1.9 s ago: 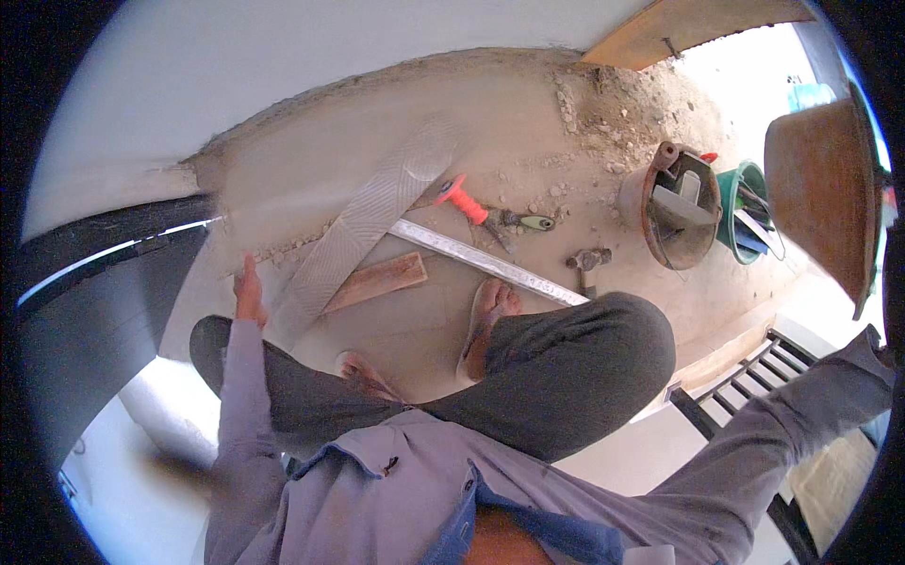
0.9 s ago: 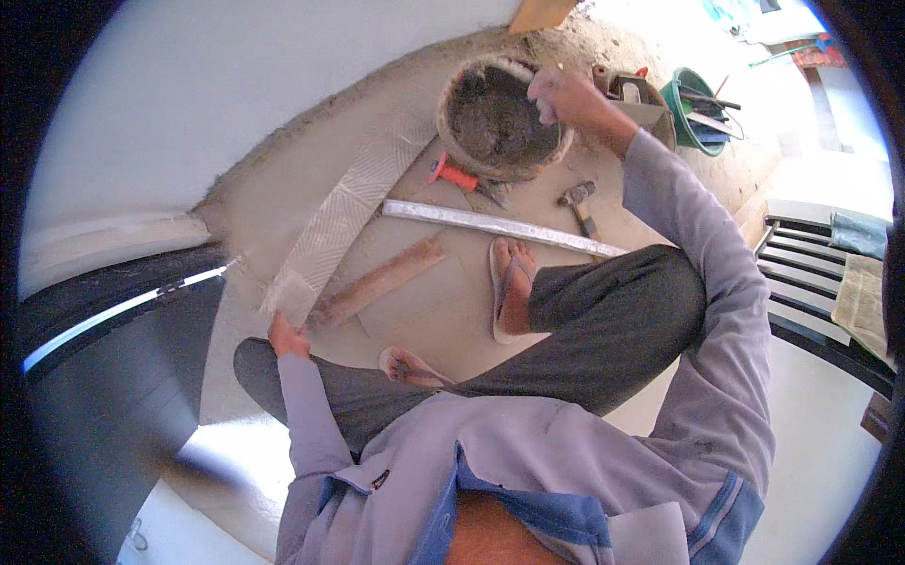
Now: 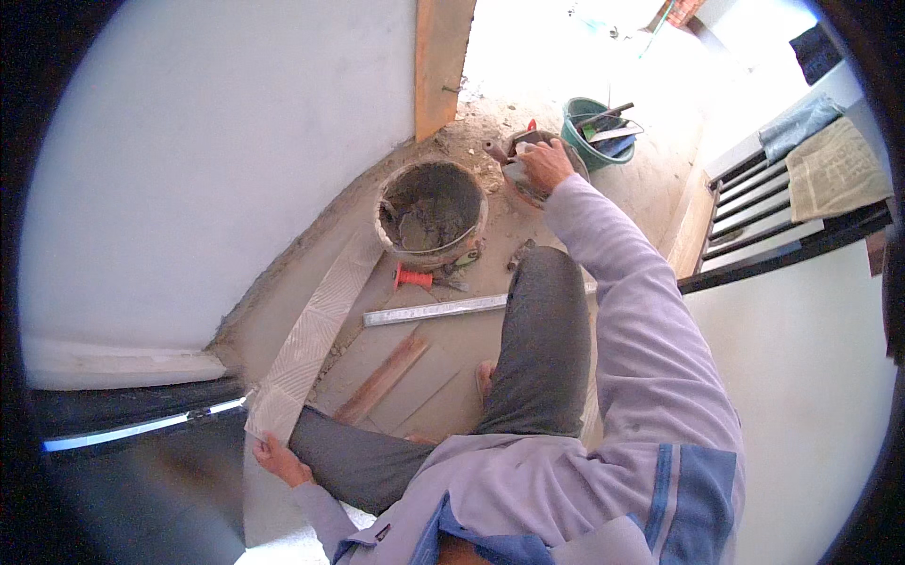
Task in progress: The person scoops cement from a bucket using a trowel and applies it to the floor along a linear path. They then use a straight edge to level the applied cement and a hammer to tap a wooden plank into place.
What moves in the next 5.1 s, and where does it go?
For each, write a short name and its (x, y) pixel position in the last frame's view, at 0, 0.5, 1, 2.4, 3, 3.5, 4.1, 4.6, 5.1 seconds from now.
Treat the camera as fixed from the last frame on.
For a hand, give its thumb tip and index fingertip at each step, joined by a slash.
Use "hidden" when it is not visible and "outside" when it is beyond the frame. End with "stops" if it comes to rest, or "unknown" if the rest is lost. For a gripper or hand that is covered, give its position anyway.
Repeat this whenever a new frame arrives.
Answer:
long ribbed tile strip: (314, 328) (317, 326) (314, 333) (302, 356) (308, 344) (300, 351) (298, 339) (333, 347) (334, 348)
cement trowel: (501, 154) (501, 154) (524, 163) (452, 213) (452, 228) (439, 243) (437, 241) (431, 246) (438, 237)
left hand: (267, 432)/(265, 433) (254, 439)/(256, 441) (259, 429)/(262, 432) (259, 443)/(269, 442) (257, 439)/(264, 438) (255, 438)/(261, 437) (247, 419)/(251, 418) (310, 447)/(313, 448) (314, 439)/(318, 439)
right hand: (536, 160)/(531, 157) (534, 134)/(533, 124) (527, 141)/(534, 135) (477, 216)/(483, 210) (466, 226)/(477, 217) (450, 238)/(475, 235) (454, 244)/(470, 234) (453, 247)/(460, 245) (477, 236)/(473, 232)

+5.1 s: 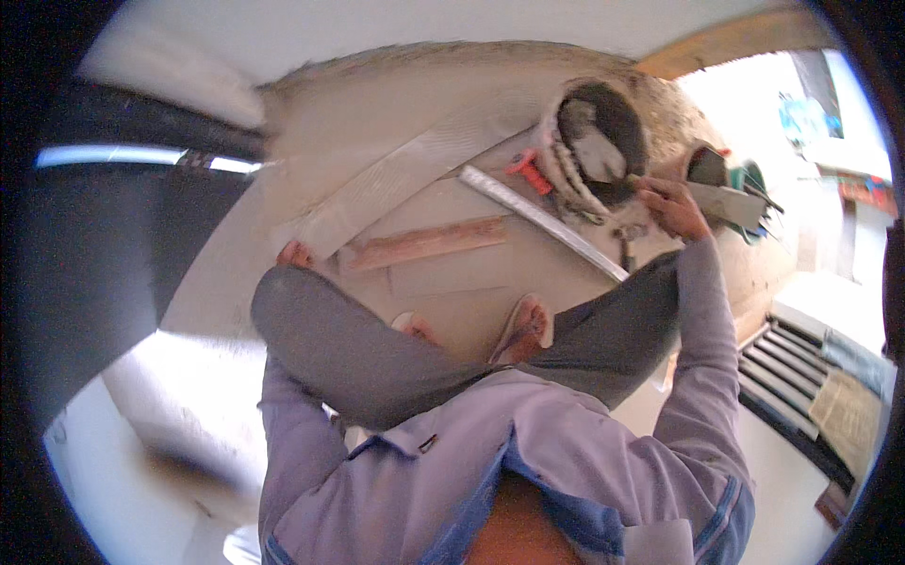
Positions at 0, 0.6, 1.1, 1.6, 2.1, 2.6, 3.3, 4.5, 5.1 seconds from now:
rope-handled cement bucket: (594, 148) (594, 148) (594, 148) (594, 148) (594, 148) (594, 148) (592, 143) (613, 163) (614, 170)
cement trowel: (600, 155) (562, 175) (378, 180) (361, 190) (385, 213) (392, 213) (623, 139) (645, 168) (615, 162)
left hand: (297, 249)/(300, 251) (221, 241)/(217, 230) (153, 221)/(171, 192) (164, 192)/(185, 163) (173, 182)/(199, 156) (200, 154)/(227, 135) (568, 127)/(551, 113) (591, 152)/(585, 129) (580, 163)/(582, 141)
right hand: (638, 190)/(631, 180) (628, 230)/(619, 205) (452, 201)/(429, 183) (445, 211)/(411, 196) (452, 235)/(435, 218) (458, 234)/(444, 214) (653, 144)/(658, 136) (667, 204)/(669, 177) (624, 199)/(628, 196)

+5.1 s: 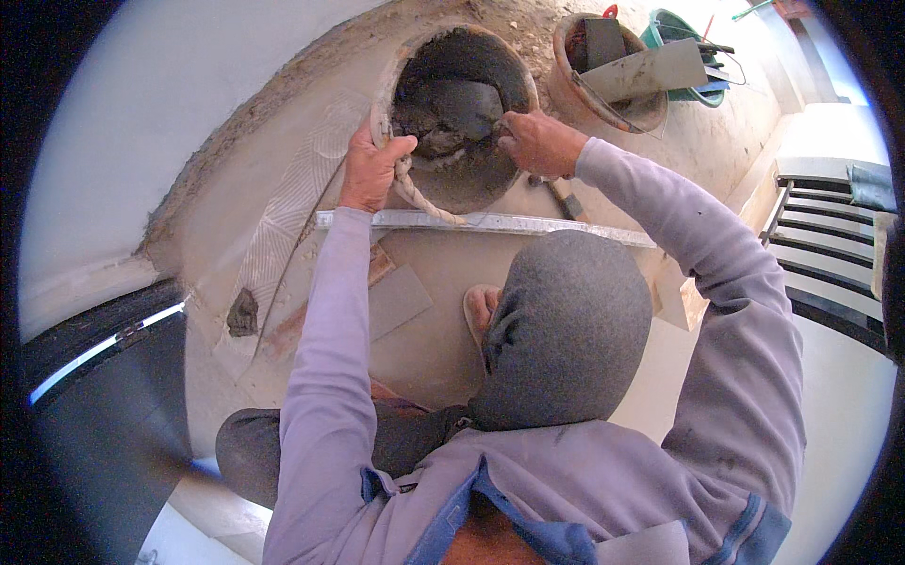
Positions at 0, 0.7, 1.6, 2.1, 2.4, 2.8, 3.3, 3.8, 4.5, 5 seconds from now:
rope-handled cement bucket: (452, 121) (455, 118) (466, 132) (456, 127) (446, 130) (446, 140) (448, 139) (466, 142) (472, 137) (468, 129)
cement trowel: (467, 107) (483, 81) (480, 95) (457, 135) (472, 124) (477, 106) (464, 141) (490, 147) (477, 169) (481, 167)
left hand: (409, 140)/(405, 113) (382, 113)/(381, 106) (409, 120)/(404, 103) (405, 125)/(400, 106) (413, 118)/(404, 96) (417, 126)/(405, 103) (412, 123)/(408, 109) (419, 128)/(408, 107) (428, 142)/(415, 113) (418, 132)/(410, 109)
right hand: (503, 143)/(511, 136) (529, 100)/(527, 81) (525, 142)/(532, 134) (503, 177)/(505, 160) (540, 159)/(534, 132) (526, 155)/(530, 142) (522, 186)/(512, 165) (563, 196)/(551, 170) (521, 210)/(524, 200) (554, 200)/(556, 210)

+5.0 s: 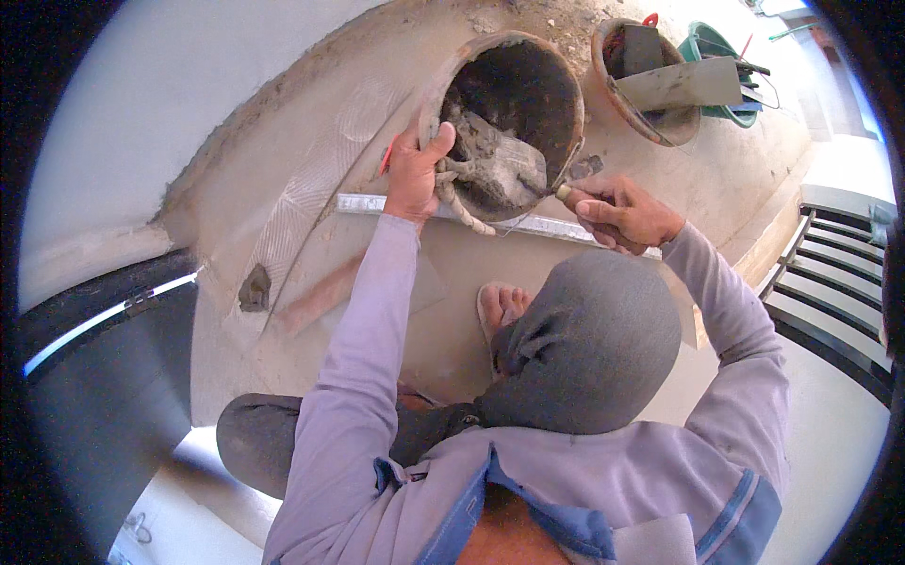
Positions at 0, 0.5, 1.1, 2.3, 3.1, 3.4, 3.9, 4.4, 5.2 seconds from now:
rope-handled cement bucket: (503, 130) (526, 121) (535, 118) (522, 100) (514, 101) (507, 101) (515, 104) (514, 102) (516, 96)
cement trowel: (509, 167) (571, 122) (330, 128) (296, 199) (279, 232) (278, 237) (283, 224) (305, 198) (319, 157)
left hand: (448, 125)/(440, 101) (462, 122)/(465, 106) (485, 164)/(493, 154) (536, 187)/(538, 183) (502, 162)/(500, 156) (502, 161)/(497, 154) (501, 157)/(493, 150) (499, 154)/(487, 146) (502, 129)/(483, 122)
right hand: (580, 208)/(580, 217) (655, 185)/(663, 196) (430, 130)/(437, 101) (368, 197)/(333, 187) (342, 223)/(310, 220) (346, 229)/(313, 223) (349, 234)/(318, 216) (377, 212)/(352, 184) (395, 162)/(380, 144)

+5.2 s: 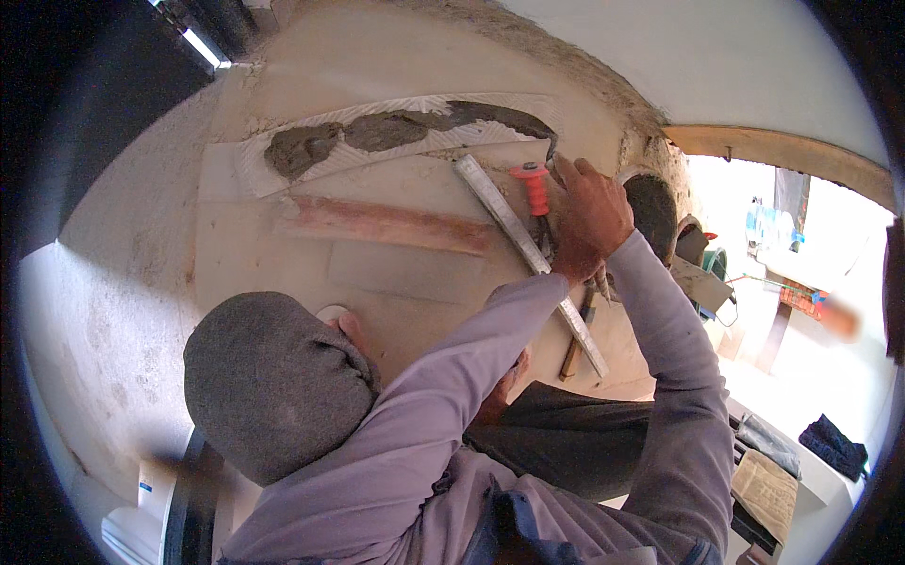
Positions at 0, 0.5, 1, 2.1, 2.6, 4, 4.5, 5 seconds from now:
rope-handled cement bucket: (639, 223) (633, 239) (638, 265) (637, 280) (639, 262) (630, 262) stops
cement trowel: (506, 117) (554, 126) (720, 267) (624, 297) (646, 285) (577, 118) (584, 133) (721, 226)
left hand: (611, 231)/(601, 213) (609, 234)/(601, 212) (617, 251)/(622, 219) (617, 276)/(634, 247) (614, 253)/(622, 225) (631, 297)/(590, 255) (622, 305)/(590, 259) (601, 305)/(593, 261)
right hand: (562, 191)/(563, 168) (584, 181)/(584, 162) (722, 339)/(726, 320) (623, 339)/(616, 344) (664, 353)/(652, 354) (633, 160)/(622, 135) (652, 173)/(644, 152) (747, 306)/(748, 277)

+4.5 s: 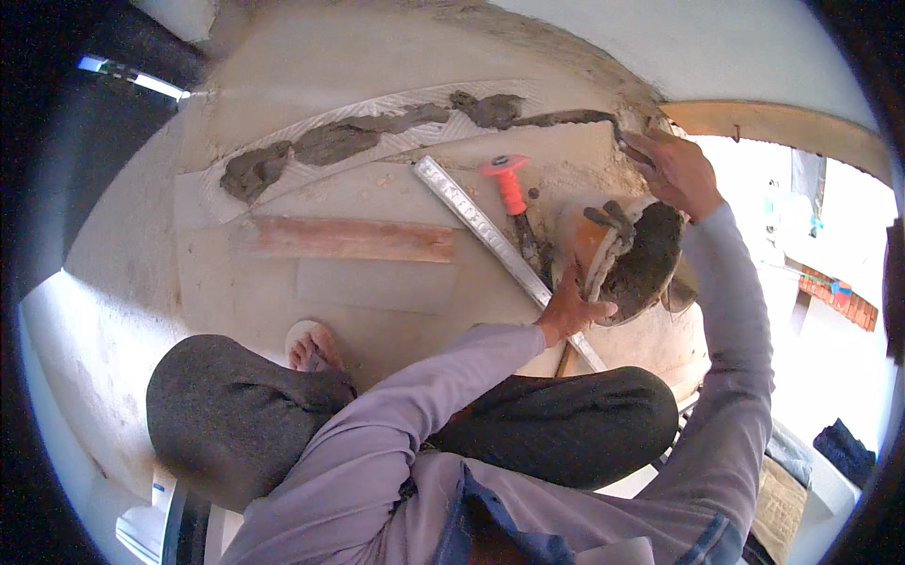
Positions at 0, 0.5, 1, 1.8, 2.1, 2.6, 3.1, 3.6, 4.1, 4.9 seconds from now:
rope-handled cement bucket: (625, 258) (626, 255) (630, 261) (630, 278) (632, 265) (627, 261) (620, 257) (614, 265) (625, 280) (623, 279)
cement trowel: (566, 119) (729, 224) (643, 266) (615, 308) (661, 283) (602, 261) (650, 285) (636, 280) (618, 284) (621, 282)
left hand: (615, 313)/(583, 259) (592, 312)/(586, 261) (580, 257)/(588, 234) (594, 265)/(593, 236) (609, 232)/(601, 203) (620, 219)/(595, 199) (629, 205)/(592, 189) (639, 208)/(606, 185) (666, 221)/(641, 207) (672, 233)/(647, 213)
right hand: (648, 162)/(637, 137) (757, 321)/(760, 286) (657, 300)/(656, 297) (630, 342)/(632, 345) (683, 340)/(684, 321) (637, 301)/(637, 285) (677, 338)/(680, 309) (651, 328)/(654, 310) (630, 335)/(634, 311) (616, 331)/(629, 308)

